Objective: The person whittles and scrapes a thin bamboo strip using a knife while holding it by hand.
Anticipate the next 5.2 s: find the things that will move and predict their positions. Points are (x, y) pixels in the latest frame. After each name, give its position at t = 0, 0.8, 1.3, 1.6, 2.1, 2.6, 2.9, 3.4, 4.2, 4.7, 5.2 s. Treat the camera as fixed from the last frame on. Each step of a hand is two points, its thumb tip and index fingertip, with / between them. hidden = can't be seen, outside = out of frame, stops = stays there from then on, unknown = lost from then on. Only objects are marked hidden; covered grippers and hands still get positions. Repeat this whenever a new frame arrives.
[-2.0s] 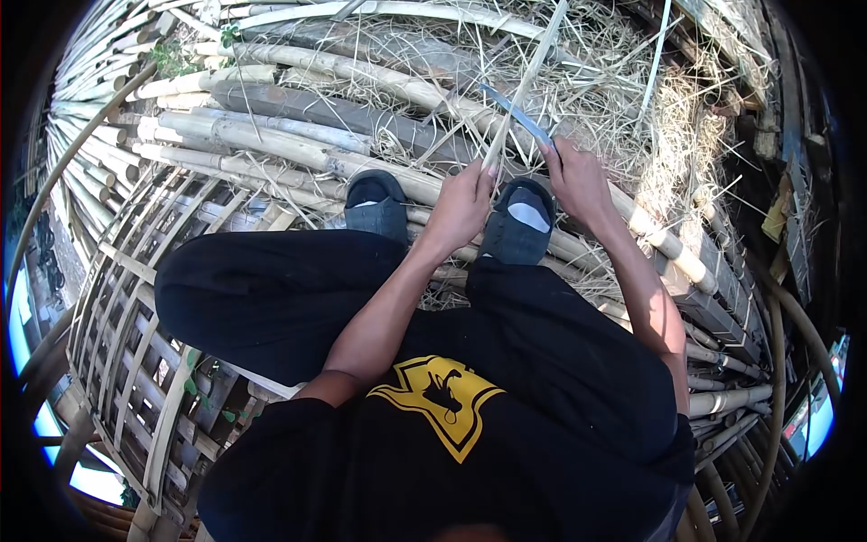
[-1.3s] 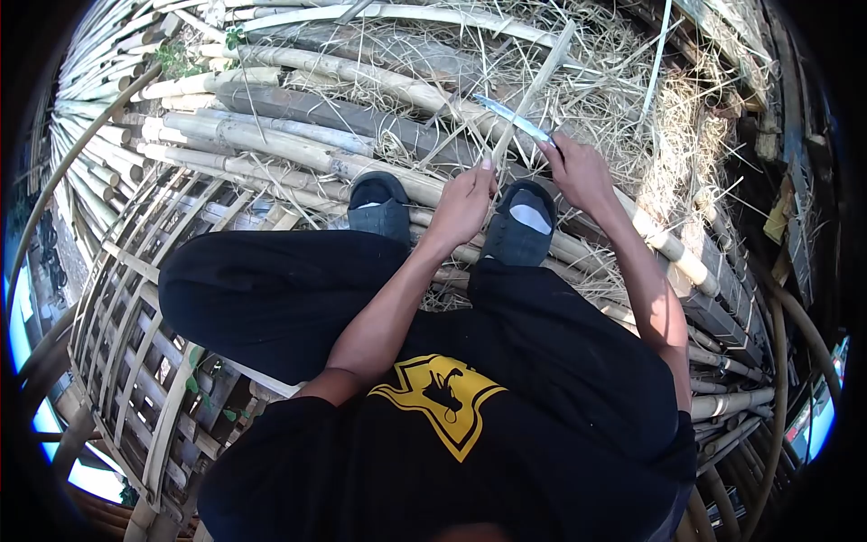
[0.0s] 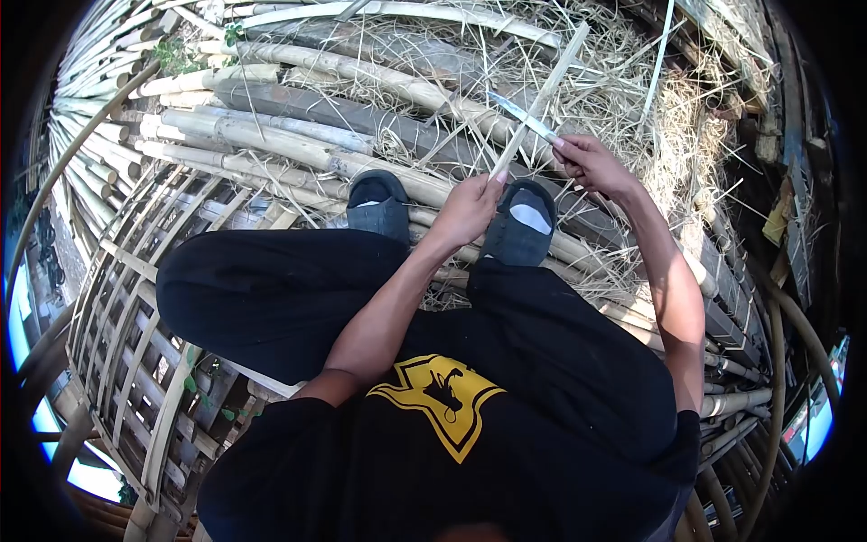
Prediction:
thin bamboo strip: (538, 103) (538, 109) (532, 105) (528, 99) (546, 102) (543, 109) (525, 84) (511, 90) (530, 101) stops
knife with dark handle: (540, 129) (548, 133) (539, 123) (543, 117) (553, 126) (552, 126) (541, 96) (523, 96) (542, 86) (559, 89) (559, 83)
left hand: (504, 175)/(495, 206) (506, 178)/(492, 207) (500, 176)/(488, 206) (496, 172)/(486, 202) (506, 177)/(488, 206) (502, 177)/(487, 203) (498, 161)/(490, 185) (491, 159)/(481, 184) (500, 168)/(486, 193) stops
right hand: (554, 140)/(559, 164) (548, 148)/(573, 160) (554, 132)/(566, 160) (552, 128)/(561, 132) (550, 144)/(570, 160) (545, 141)/(570, 156) (564, 107)/(571, 109) (540, 113)/(549, 117) (563, 100)/(570, 101) (576, 93)/(582, 96) (580, 89)/(581, 93)

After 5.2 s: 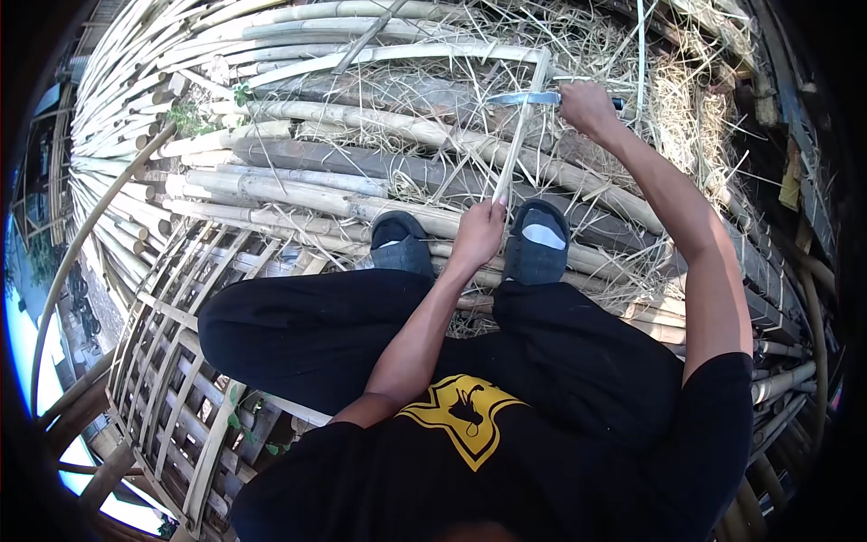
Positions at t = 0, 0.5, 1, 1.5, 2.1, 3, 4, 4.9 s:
thin bamboo strip: (522, 129) (520, 124) (529, 121) (521, 114) (505, 123) (504, 105) (502, 106) (500, 113)
knife with dark handle: (549, 98) (544, 102) (552, 101) (707, 68) (564, 96) (502, 177) (529, 127) (507, 156)
left hand: (503, 197)/(497, 219) (500, 196)/(503, 225) (498, 198)/(495, 212) (485, 202)/(483, 220) (503, 196)/(507, 211) (500, 195)/(506, 205) (502, 190)/(501, 188) (495, 195)/(498, 211)
right hand: (569, 99)/(572, 103) (565, 112)/(571, 113) (566, 115)/(579, 117) (699, 73)/(701, 91) (565, 114)/(578, 122) (513, 185)/(533, 186) (534, 142)/(544, 140) (517, 165)/(530, 177)

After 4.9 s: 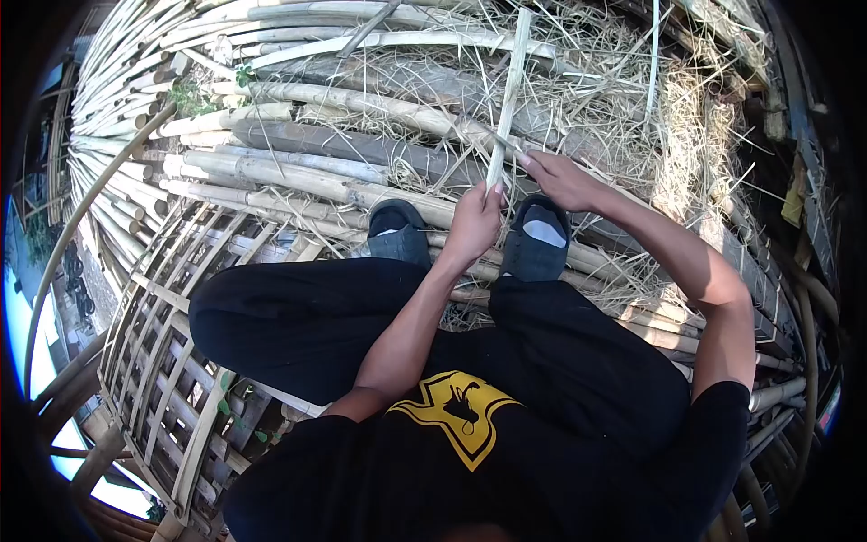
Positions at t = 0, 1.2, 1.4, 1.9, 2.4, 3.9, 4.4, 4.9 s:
thin bamboo strip: (508, 106) (506, 107) (520, 113) (498, 138) (538, 122) (506, 120) (522, 114) (517, 102)
knife with dark handle: (512, 149) (498, 157) (533, 132) (601, 106) (554, 122) (513, 191) (570, 113) (517, 175)
left hand: (498, 189)/(501, 205) (501, 187)/(500, 204) (507, 198)/(503, 211) (505, 182)/(507, 200) (515, 185)/(521, 214) (489, 178)/(495, 209) (500, 184)/(502, 219) (493, 179)/(498, 212)
right hand: (522, 159)/(534, 173) (511, 168)/(528, 167) (548, 140)/(563, 134) (582, 99)/(584, 122) (526, 128)/(542, 152) (533, 197)/(541, 193) (581, 121)/(592, 131) (540, 186)/(547, 183)

